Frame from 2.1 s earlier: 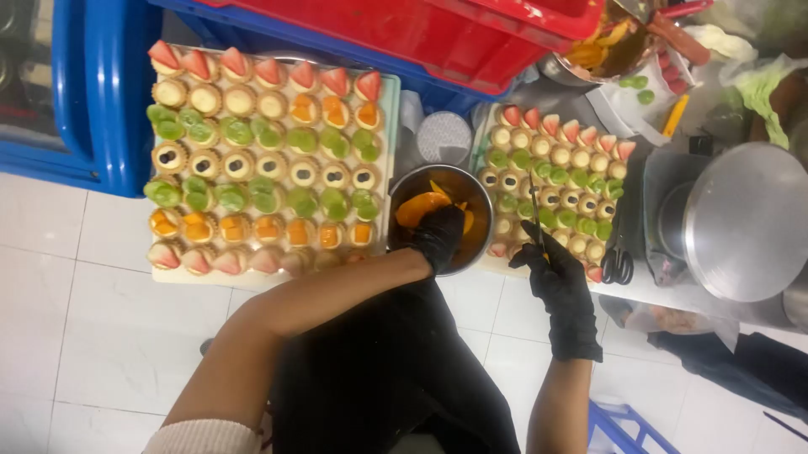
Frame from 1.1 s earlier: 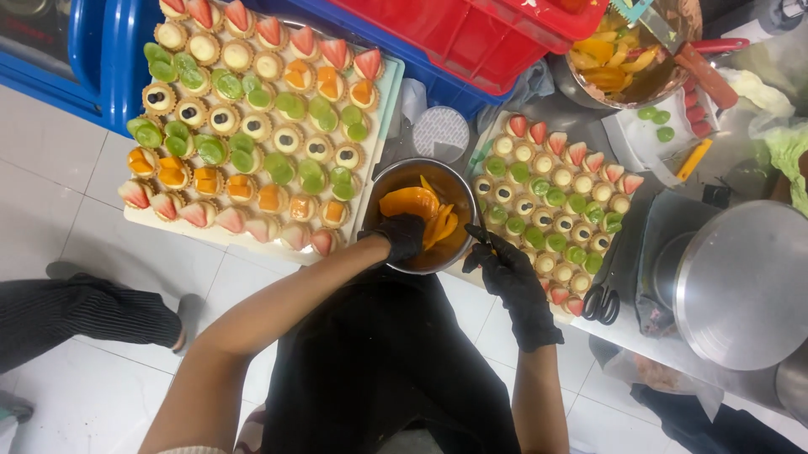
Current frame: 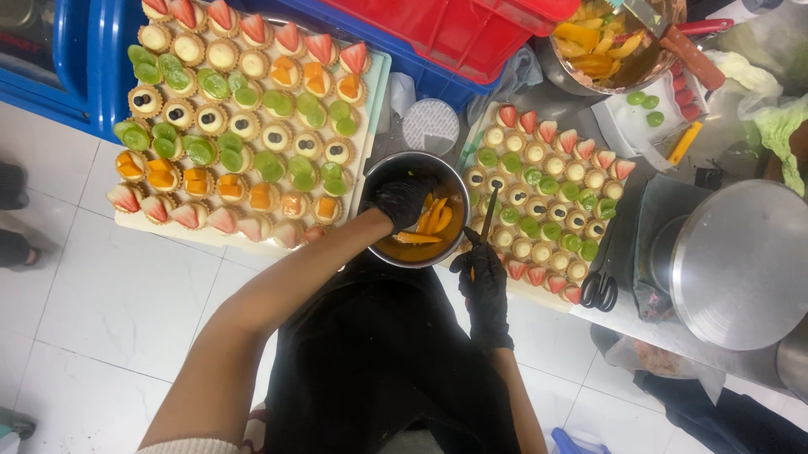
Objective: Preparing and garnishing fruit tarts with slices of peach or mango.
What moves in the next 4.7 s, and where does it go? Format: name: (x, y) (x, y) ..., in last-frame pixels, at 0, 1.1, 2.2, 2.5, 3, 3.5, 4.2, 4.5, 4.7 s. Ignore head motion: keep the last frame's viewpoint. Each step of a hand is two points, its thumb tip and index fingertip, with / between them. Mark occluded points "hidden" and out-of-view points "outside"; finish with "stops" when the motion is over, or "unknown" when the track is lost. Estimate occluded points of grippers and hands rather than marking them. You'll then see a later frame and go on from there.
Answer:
paring knife with yellow handle: (486, 224) (423, 259) (430, 225) (426, 277) (417, 271) (418, 277) (407, 204) (407, 191) (417, 180)
large mango slice: (423, 209) (408, 239) (397, 240) (394, 228) (403, 227) (410, 253) (413, 244) (412, 239) (405, 247)
left hand: (420, 196)/(432, 184) (399, 191)/(415, 189) (383, 192)/(395, 180) (380, 182)/(395, 180) (390, 178)/(407, 177) (408, 200)/(430, 203) (390, 197)/(415, 196) (394, 198)/(411, 197) (396, 205)/(409, 200)
right hand: (470, 257)/(463, 233) (422, 294)/(429, 265) (437, 247)/(426, 243) (437, 285)/(447, 242) (430, 297)/(438, 256) (419, 288)/(451, 242) (418, 248)/(426, 212) (429, 238)/(427, 205) (444, 222)/(437, 188)

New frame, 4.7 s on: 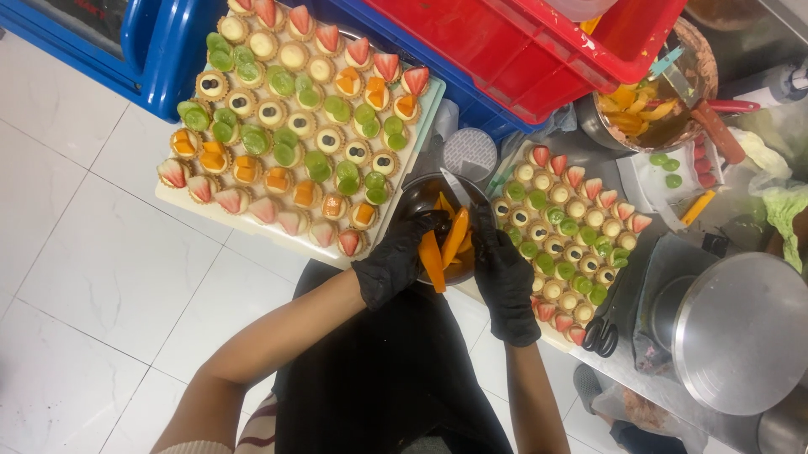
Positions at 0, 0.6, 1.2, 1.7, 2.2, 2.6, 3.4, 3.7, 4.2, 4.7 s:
paring knife with yellow handle: (462, 197) (458, 295) hidden hidden (451, 201) (451, 205) hidden hidden (481, 237) (471, 232)
large mango slice: (433, 259) (439, 224) (451, 247) (454, 262) (456, 239) (455, 220) hidden hidden hidden hidden
narrow mango strip: hidden hidden hidden hidden hidden hidden (452, 217) (455, 212) (465, 235) (450, 268)
left hand: (434, 217)/(446, 214) (429, 171)/(454, 170) (447, 198)/(463, 202) (447, 210)/(471, 216) (438, 210)/(460, 211) (473, 234)/(475, 218) (460, 231)/(455, 211) (471, 226)/(468, 213) (468, 241)/(470, 241) (469, 251)/(480, 249)
right hand: (480, 241)/(483, 208) (468, 311)/(472, 271) (456, 302)/(477, 259) (445, 287)/(492, 240) (465, 263)/(487, 224) (480, 260)/(486, 235) (508, 266)/(520, 240) (502, 274)/(494, 251) (499, 278)/(490, 236) (493, 266)/(485, 233)

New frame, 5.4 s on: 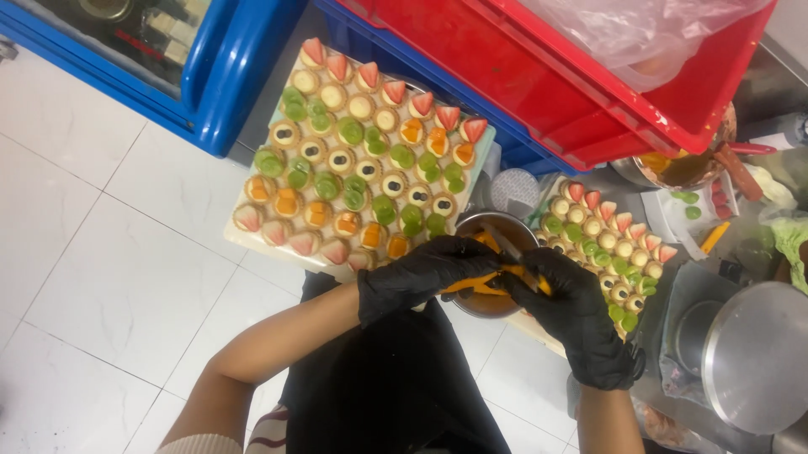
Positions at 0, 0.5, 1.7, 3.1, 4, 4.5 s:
paring knife with yellow handle: (515, 255) (389, 108) (388, 87) (401, 198) (389, 114) (369, 167)
narrow mango strip: (470, 282) (314, 221) (308, 207) (340, 223) (330, 214) (335, 200)
left hand: (490, 267)/(497, 269) (317, 194)/(340, 181) (311, 186)/(327, 157) (352, 204)/(379, 207) (336, 195)/(357, 181) (332, 197)/(349, 179)
right hand: (508, 286)/(516, 261) (406, 135)/(409, 115) (393, 120)/(397, 96) (387, 219)/(383, 192) (397, 137)/(405, 123) (373, 192)/(360, 158)

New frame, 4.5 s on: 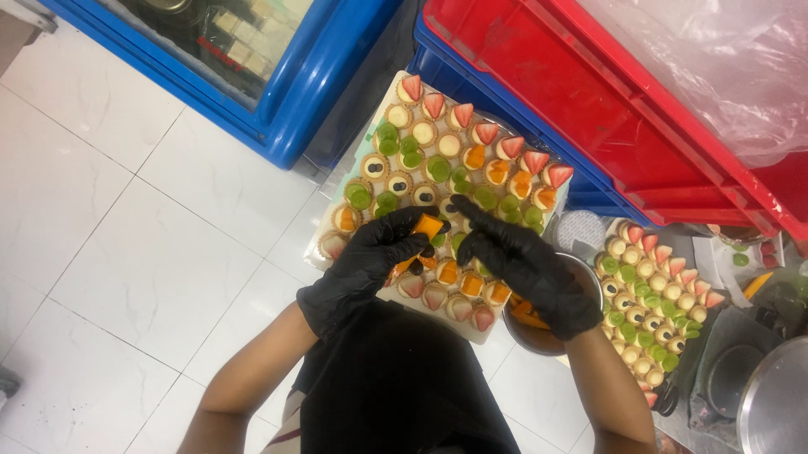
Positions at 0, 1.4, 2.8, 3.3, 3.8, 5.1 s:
paring knife with yellow handle: (465, 217) (464, 184) (431, 212) (434, 215) (422, 196) (427, 204)
narrow mango strip: (419, 242) (415, 235) (413, 220) (407, 252) (413, 235) (411, 213)
left hand: (420, 241)/(432, 219) (427, 221)/(442, 205) (407, 232)/(418, 207) (413, 241)/(433, 228) (421, 226)/(435, 216) (409, 225)/(420, 189)
right hand: (469, 245)/(453, 205) (450, 203)/(455, 185) (441, 253)/(426, 204) (460, 243)/(435, 223) (434, 225)/(438, 193) (440, 244)/(423, 202)

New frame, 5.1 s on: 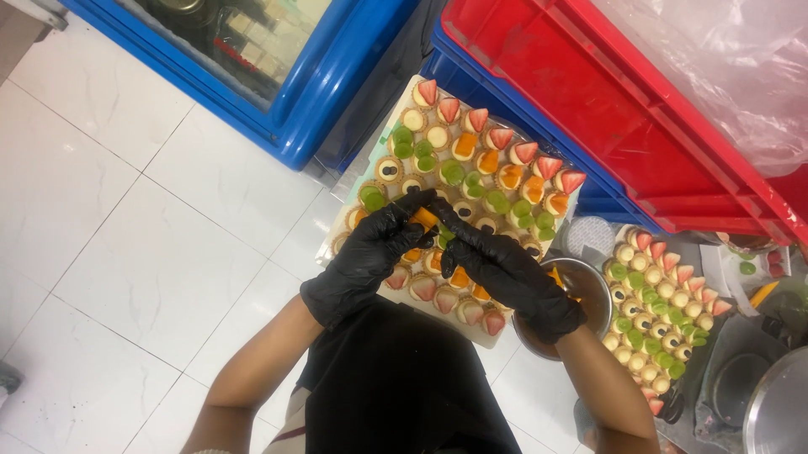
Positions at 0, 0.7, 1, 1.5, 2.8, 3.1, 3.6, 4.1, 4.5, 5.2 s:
paring knife with yellow handle: (439, 212) (443, 220) (431, 211) (431, 109) (427, 215) (426, 214) (430, 124) (422, 130) (413, 158) (394, 217)
narrow mango strip: (423, 221) (419, 249) (418, 248) (397, 218) (408, 230) (410, 237) (398, 225) (390, 222) (394, 209) (402, 223)
small mango piece: hidden (437, 230) (435, 224) (442, 129) (433, 132) stops
left hand: (421, 233)/(432, 197) (419, 240)/(439, 227) (419, 241)/(437, 228) (392, 222)/(407, 189) (399, 222)/(418, 199) (403, 228)/(421, 221) (392, 216)/(412, 193) (379, 218)/(396, 187) (377, 206)/(391, 178) (388, 218)/(406, 195)
right hand: (452, 252)/(435, 210) (459, 248)/(439, 218) (439, 238)/(443, 210) (443, 141)/(448, 123) (439, 247)/(423, 208) (431, 243)/(427, 219) (436, 159)/(446, 140) (440, 148)/(443, 140) (431, 211)/(420, 174) (425, 247)/(412, 207)

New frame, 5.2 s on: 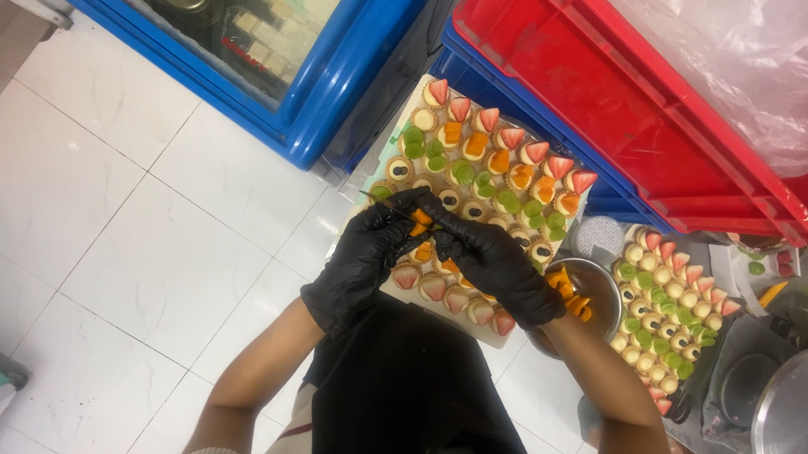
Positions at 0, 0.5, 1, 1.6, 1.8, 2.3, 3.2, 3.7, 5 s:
paring knife with yellow handle: (412, 216) (429, 214) (440, 142) (426, 89) (419, 89) (415, 92) (416, 85) (421, 77) (636, 353)
narrow mango strip: (420, 222) (424, 228) (413, 166) (387, 138) (395, 127) (420, 115) hidden hidden hidden
left hand: (407, 217)/(424, 194) (410, 220)/(423, 197) (403, 159)/(408, 137) (379, 137)/(378, 110) (389, 126)/(387, 100) (419, 111)/(418, 87) (419, 107)/(422, 69) (421, 108)/(417, 77) (529, 269)/(531, 247)
right hand: (443, 246)/(430, 206) (437, 244)/(431, 211) (431, 162)/(432, 143) (435, 116)/(440, 107) (432, 116)/(441, 105) (425, 128)/(422, 102) (424, 120)/(430, 109) (428, 112)/(438, 104) (625, 385)/(612, 363)

